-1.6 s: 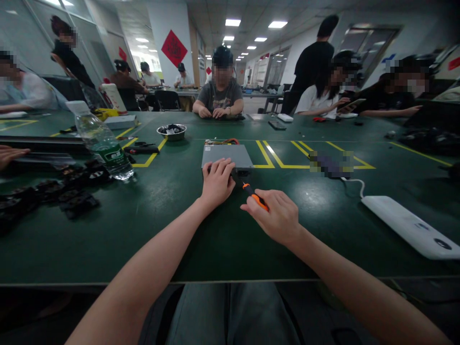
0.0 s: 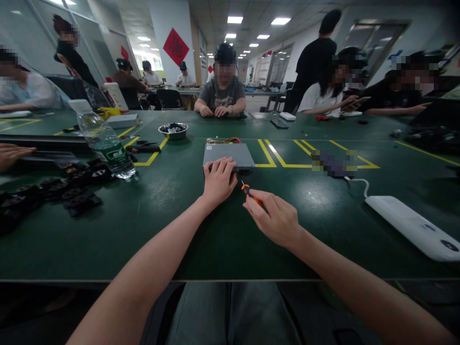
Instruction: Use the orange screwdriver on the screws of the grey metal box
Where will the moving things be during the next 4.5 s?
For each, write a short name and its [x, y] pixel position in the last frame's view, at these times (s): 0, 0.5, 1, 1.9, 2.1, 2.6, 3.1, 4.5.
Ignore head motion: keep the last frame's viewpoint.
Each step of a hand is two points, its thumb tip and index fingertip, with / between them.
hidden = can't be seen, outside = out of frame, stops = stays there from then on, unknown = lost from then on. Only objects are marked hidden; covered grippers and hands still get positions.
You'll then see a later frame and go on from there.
orange and black screwdriver: [248, 192] [249, 191] [246, 195] [243, 199] [246, 202] [253, 203] [256, 201] [258, 205]
right hand: [346, 203]/[339, 198] [345, 202]/[348, 196] [335, 209]/[338, 204] [343, 206]/[337, 204] [342, 210]/[339, 208] [348, 202]/[341, 199] [352, 198]/[348, 192] [339, 216]/[333, 213]

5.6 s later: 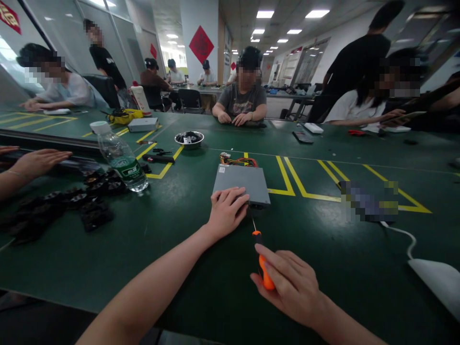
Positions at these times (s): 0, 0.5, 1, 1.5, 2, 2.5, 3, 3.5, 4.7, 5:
orange and black screwdriver: [258, 240] [266, 236] [263, 238] [267, 235] [289, 233] [291, 234] [281, 240] [287, 238] [268, 239] [272, 239]
right hand: [352, 274]/[354, 271] [359, 260]/[356, 254] [358, 260]/[357, 256] [370, 256]/[371, 256] [392, 258]/[391, 257] [392, 255]/[392, 255] [381, 266]/[367, 260] [391, 261]/[383, 240] [367, 258]/[375, 247] [377, 265]/[382, 251]

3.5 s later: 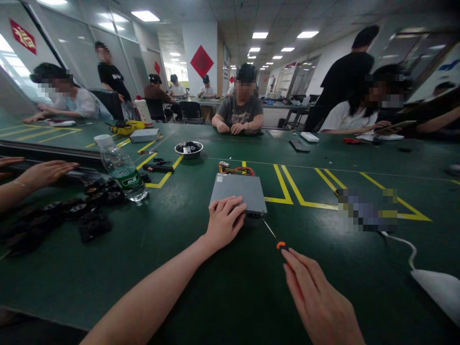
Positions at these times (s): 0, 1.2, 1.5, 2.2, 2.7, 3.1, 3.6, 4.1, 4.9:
orange and black screwdriver: [283, 249] [264, 250] [268, 250] [274, 245] [268, 254] [267, 252] [267, 251] [252, 247] [245, 247]
right hand: [388, 273]/[380, 250] [364, 269]/[372, 258] [374, 276]/[378, 262] [385, 278]/[383, 263] [368, 281]/[370, 261] [370, 280]/[376, 263] [378, 289]/[373, 264] [360, 282]/[355, 258] [347, 280]/[345, 258]

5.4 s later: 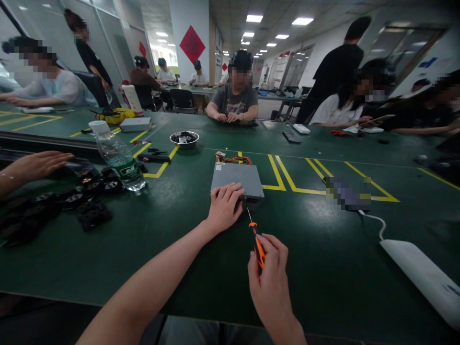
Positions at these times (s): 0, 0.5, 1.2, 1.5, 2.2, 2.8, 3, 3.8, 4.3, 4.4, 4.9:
right hand: [348, 251]/[350, 234] [352, 249]/[357, 238] [351, 252]/[350, 236] [353, 250]/[354, 235] [356, 246]/[361, 235] [339, 248]/[349, 235] [344, 245]/[345, 238] [345, 236]/[342, 235] [346, 231]/[343, 234] [344, 231]/[344, 236] [343, 228]/[344, 235]

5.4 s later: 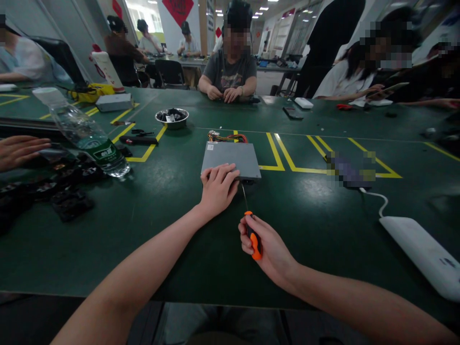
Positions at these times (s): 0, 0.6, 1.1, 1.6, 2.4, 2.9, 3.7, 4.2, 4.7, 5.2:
orange and black screwdriver: [249, 219] [269, 217] [270, 217] [268, 217] [271, 216] [271, 207] [262, 211] [250, 218] [243, 218] [248, 220]
right hand: [340, 214]/[338, 221] [357, 212]/[353, 223] [355, 211]/[352, 221] [352, 212]/[351, 222] [351, 212]/[352, 219] [367, 233]/[359, 218] [342, 249]/[343, 237] [351, 249]/[347, 235] [343, 250]/[338, 236] [346, 254]/[338, 237]

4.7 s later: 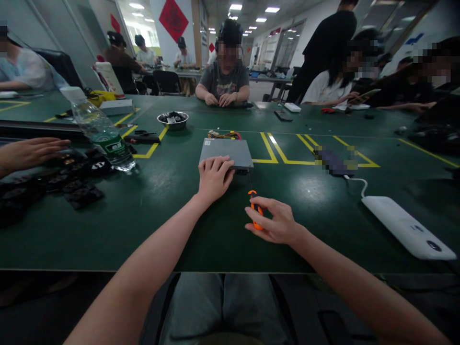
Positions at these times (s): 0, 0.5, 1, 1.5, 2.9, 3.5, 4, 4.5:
orange and black screwdriver: [253, 198] [259, 197] [255, 198] [255, 197] [257, 198] [265, 199] [263, 199] [267, 197]
right hand: [344, 224]/[339, 212] [347, 225]/[340, 208] [349, 225]/[344, 208] [350, 222]/[345, 207] [347, 222]/[342, 212] [356, 211]/[352, 208] [355, 207]/[352, 204] [360, 206]/[355, 203]

